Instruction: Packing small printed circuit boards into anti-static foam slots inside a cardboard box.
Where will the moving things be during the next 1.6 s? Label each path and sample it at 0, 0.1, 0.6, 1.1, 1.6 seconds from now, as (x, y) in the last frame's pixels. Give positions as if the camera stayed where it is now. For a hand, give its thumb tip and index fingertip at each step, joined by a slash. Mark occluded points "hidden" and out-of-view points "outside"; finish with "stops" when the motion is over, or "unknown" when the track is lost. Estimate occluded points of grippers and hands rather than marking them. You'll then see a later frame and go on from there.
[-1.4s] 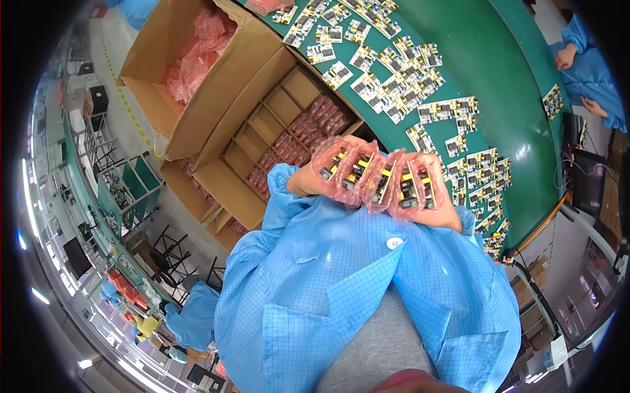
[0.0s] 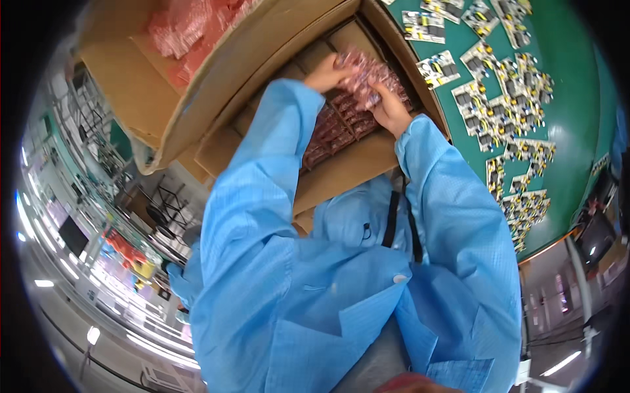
bundle of circuit boards in pink bubble wrap: (365, 76) (374, 62) (365, 43) (343, 39) (343, 39)
left hand: (363, 71)/(357, 64) (370, 58)/(362, 48) (365, 44)/(355, 30) (367, 68)/(364, 72) (241, 90)/(233, 105)
right hand: (375, 83)/(370, 79) (378, 73)/(373, 71) (378, 65)/(375, 66) (386, 96)/(380, 92) (397, 81)/(395, 73)

